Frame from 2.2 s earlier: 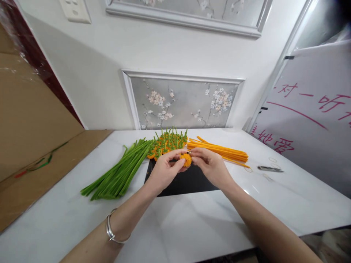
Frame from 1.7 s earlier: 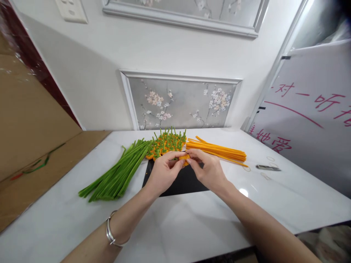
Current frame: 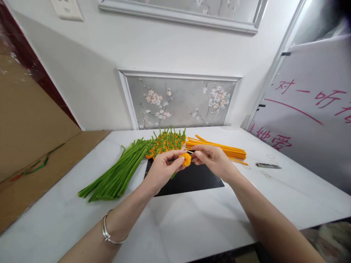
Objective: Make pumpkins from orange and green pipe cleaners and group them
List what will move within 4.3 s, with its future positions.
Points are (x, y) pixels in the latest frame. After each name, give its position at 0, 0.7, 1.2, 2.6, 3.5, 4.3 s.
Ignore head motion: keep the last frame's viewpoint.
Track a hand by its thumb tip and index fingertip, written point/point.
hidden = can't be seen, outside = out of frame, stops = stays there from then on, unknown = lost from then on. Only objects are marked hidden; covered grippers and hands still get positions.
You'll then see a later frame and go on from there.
left hand: (187, 158)/(188, 153) (191, 166)/(191, 154) (191, 163)/(188, 154) (187, 163)/(189, 159) (187, 157)/(184, 147) (188, 157)/(186, 154)
right hand: (193, 154)/(190, 150) (191, 155)/(190, 157) (190, 158)/(185, 158) (193, 159)/(190, 160) (192, 156)/(190, 150) (189, 158)/(187, 159)

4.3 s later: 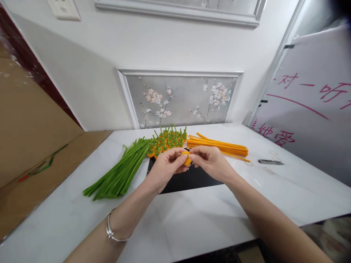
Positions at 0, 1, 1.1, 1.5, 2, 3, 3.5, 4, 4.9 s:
orange pipe-cleaner pumpkin with green stem: (186, 159) (188, 160) (190, 161) (191, 164) (191, 169) (185, 163) (186, 168) stops
thin wooden stick: hidden (192, 149) (192, 149) (192, 149) (191, 150) (188, 152) stops
left hand: (189, 155)/(188, 152) (193, 162)/(193, 154) (194, 162)/(194, 154) (194, 163)/(197, 155) (194, 169)/(198, 162) (193, 164)/(193, 156) (194, 170)/(198, 165) (191, 171)/(196, 166) (193, 171)/(196, 168)
right hand: (190, 156)/(188, 157) (197, 152)/(193, 155) (199, 151)/(194, 153) (193, 156)/(191, 159) (193, 160)/(194, 162) (189, 164)/(189, 163) (192, 165)/(190, 168) (191, 166)/(192, 167) (193, 164)/(187, 166)

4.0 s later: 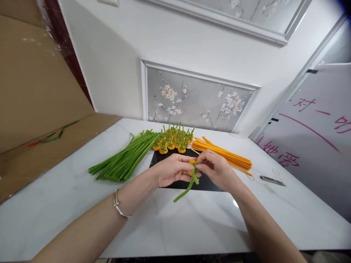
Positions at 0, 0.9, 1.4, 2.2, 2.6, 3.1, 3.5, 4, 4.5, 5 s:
orange pipe-cleaner pumpkin with green stem: (193, 165) (192, 165) (193, 165) (191, 165) (195, 168) (196, 172) (195, 163) (194, 157) (194, 159) (196, 161)
left hand: (199, 169)/(204, 166) (200, 170)/(203, 168) (198, 169)/(204, 168) (197, 168)/(200, 171) (201, 173)/(203, 171) (201, 178)/(203, 176) (198, 160)/(200, 157) (197, 154)/(198, 154) (195, 156)/(196, 156) (200, 158)/(195, 159)
right hand: (198, 165)/(198, 166) (200, 164)/(194, 164) (203, 163)/(198, 165) (199, 163)/(197, 169) (202, 160)/(197, 162) (197, 166)/(196, 173) (205, 156)/(203, 159) (191, 167)/(196, 163) (197, 161)/(198, 159) (198, 161)/(199, 158)

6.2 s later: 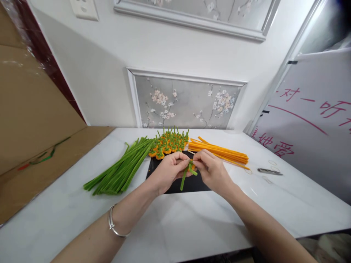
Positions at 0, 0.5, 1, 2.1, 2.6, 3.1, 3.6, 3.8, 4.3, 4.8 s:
orange pipe-cleaner pumpkin with green stem: (191, 166) (188, 160) (191, 164) (189, 167) (189, 165) (190, 165) (187, 160) (188, 161) stops
left hand: (194, 160)/(188, 163) (188, 158)/(190, 161) (192, 161)/(189, 164) (192, 161)/(188, 163) (189, 153)/(188, 161) (194, 159)/(189, 157) (191, 158)/(189, 155) (190, 157)/(188, 157) (190, 159)/(187, 160) (190, 159)/(188, 160)

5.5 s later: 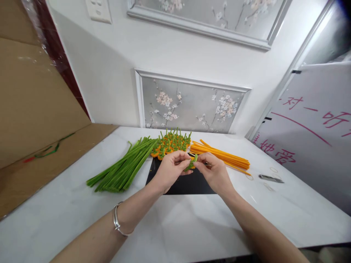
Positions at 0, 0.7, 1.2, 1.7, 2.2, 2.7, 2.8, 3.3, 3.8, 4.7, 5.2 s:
orange pipe-cleaner pumpkin with green stem: (192, 163) (196, 161) (194, 167) (193, 169) (195, 171) (196, 173) (196, 173) (191, 165) (192, 163) (195, 162) (195, 165)
left hand: (195, 160)/(191, 160) (191, 161)/(199, 163) (193, 165)/(199, 164) (198, 170)/(198, 167) (200, 172)/(200, 167) (200, 173)/(199, 169) (201, 173)/(199, 169) (196, 166)/(200, 163) (191, 168)/(194, 161) (193, 165)/(193, 165) (194, 167)/(197, 168)
right hand: (195, 162)/(196, 166) (199, 159)/(200, 169) (202, 164)/(195, 169) (199, 164)/(195, 168) (201, 166)/(194, 169) (201, 167)/(196, 173) (201, 167)/(196, 173) (200, 167)/(193, 170) (196, 173)/(187, 176) (199, 166)/(197, 163) (200, 171)/(196, 165)

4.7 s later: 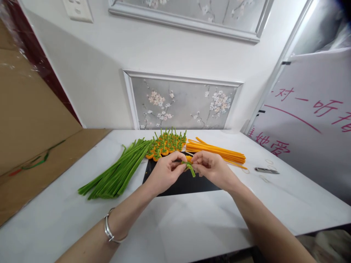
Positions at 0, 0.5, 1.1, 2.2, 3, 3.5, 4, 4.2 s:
orange pipe-cleaner pumpkin with green stem: (189, 162) (190, 165) (190, 165) (188, 170) (186, 163) (187, 170) (189, 158) (189, 160)
right hand: (193, 166)/(191, 163) (195, 171)/(190, 165) (193, 166)/(194, 164) (198, 165)/(192, 172) (195, 159)/(192, 157) (192, 169)/(187, 174) (190, 160)/(193, 168) (193, 163)/(191, 168)

